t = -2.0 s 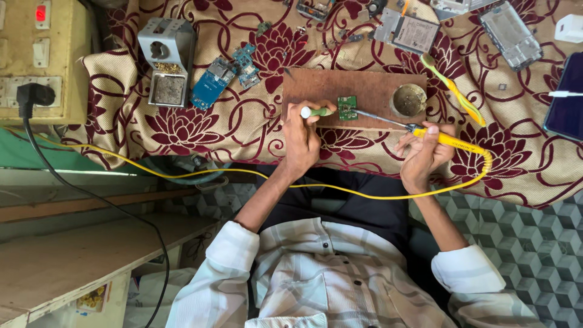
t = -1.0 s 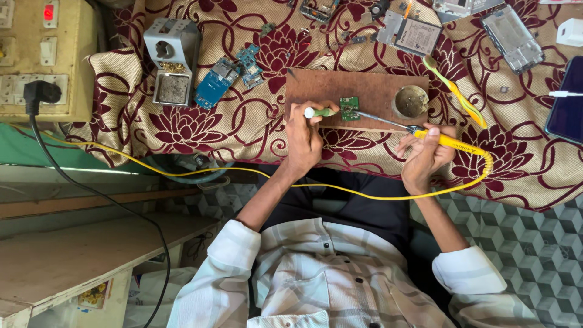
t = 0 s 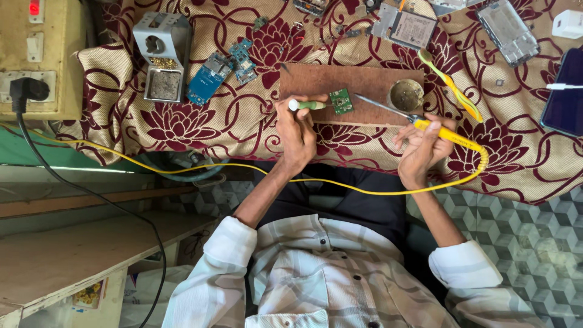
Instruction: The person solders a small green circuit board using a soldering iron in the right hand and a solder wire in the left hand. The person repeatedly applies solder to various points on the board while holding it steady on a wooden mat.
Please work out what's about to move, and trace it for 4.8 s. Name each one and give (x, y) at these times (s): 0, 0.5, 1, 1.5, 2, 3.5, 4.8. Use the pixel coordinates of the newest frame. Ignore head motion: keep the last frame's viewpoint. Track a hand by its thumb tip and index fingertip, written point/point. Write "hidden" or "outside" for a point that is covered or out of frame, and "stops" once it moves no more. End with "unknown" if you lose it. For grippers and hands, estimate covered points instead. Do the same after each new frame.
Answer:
green screwdriver with white cap: (307, 105) (305, 103) (311, 96) (309, 92) (312, 96) (303, 99) (309, 104)
left hand: (302, 104)/(303, 99) (299, 107)/(300, 95) (302, 105)/(304, 90) (301, 99)/(304, 85) (304, 95)/(312, 88) (298, 99)/(299, 89) (304, 104)/(307, 98)

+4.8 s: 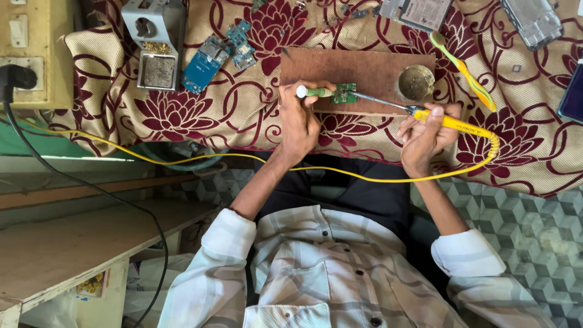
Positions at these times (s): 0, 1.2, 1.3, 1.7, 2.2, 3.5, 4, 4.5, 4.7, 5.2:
yellow soldering iron: (426, 116) (425, 115) (425, 115) (425, 116) (426, 118) (425, 118) (415, 124) (400, 113) (400, 108) (391, 125)
green screwdriver with white cap: (316, 92) (315, 92) (314, 92) (315, 91) (315, 93) (315, 91) (316, 89) (311, 85) stops
left hand: (311, 93)/(314, 86) (304, 100)/(313, 87) (304, 100)/(312, 87) (305, 97)/(310, 85) (306, 96)/(311, 87) (305, 95)/(310, 87) (307, 94)/(311, 86) (302, 95)/(309, 80) stops
right hand: (439, 110)/(430, 110) (438, 110)/(431, 110) (437, 109)/(430, 109) (437, 109)/(429, 110) (439, 110)/(428, 110) (437, 112)/(431, 114) (422, 116)/(423, 119) (397, 103)/(405, 116) (401, 97)/(406, 114) (391, 116)/(400, 129)

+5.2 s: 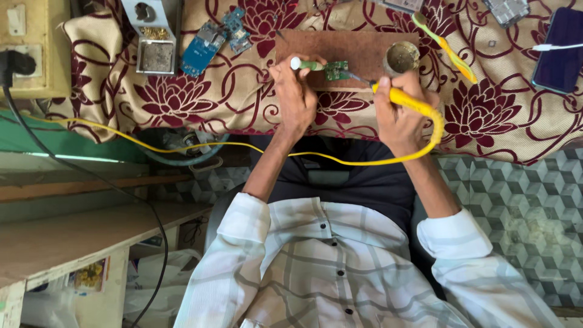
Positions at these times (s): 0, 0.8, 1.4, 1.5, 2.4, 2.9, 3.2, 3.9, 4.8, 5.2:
yellow soldering iron: (384, 90) (422, 79) (416, 85) (416, 84) (415, 85) (405, 76) (394, 62) (456, 88) (460, 84) (424, 96)
right hand: (385, 82)/(393, 94) (430, 66)/(428, 72) (429, 75)/(420, 82) (428, 75)/(420, 82) (424, 74)/(421, 83) (409, 64)/(410, 75) (395, 50)/(402, 72) (472, 76)/(466, 87) (475, 69)/(468, 85) (439, 90)/(429, 92)

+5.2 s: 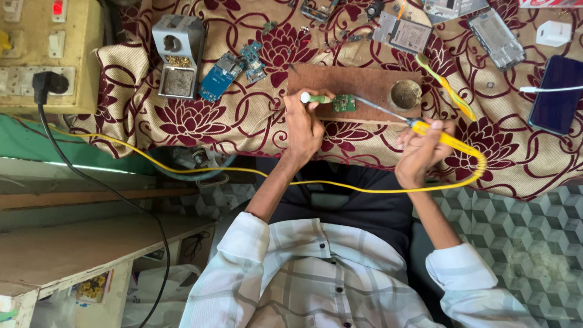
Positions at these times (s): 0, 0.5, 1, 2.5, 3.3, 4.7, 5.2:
yellow soldering iron: (425, 129) (416, 131) (416, 132) (417, 129) (413, 126) (414, 132) (415, 131)
right hand: (440, 125)/(431, 126) (428, 125)/(419, 127) (425, 125)/(418, 131) (428, 122)/(418, 126) (420, 120)/(415, 125) (422, 124)/(418, 130) (424, 124)/(419, 129)

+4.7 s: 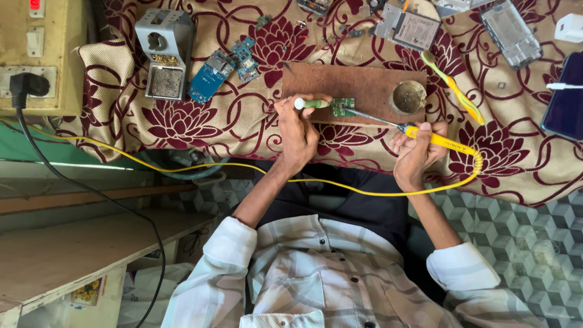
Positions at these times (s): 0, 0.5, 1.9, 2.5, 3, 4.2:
right hand: (426, 124)/(422, 130) (429, 125)/(423, 130) (427, 126)/(424, 133) (431, 128)/(423, 130) (433, 127)/(427, 132) (440, 125)/(430, 129)

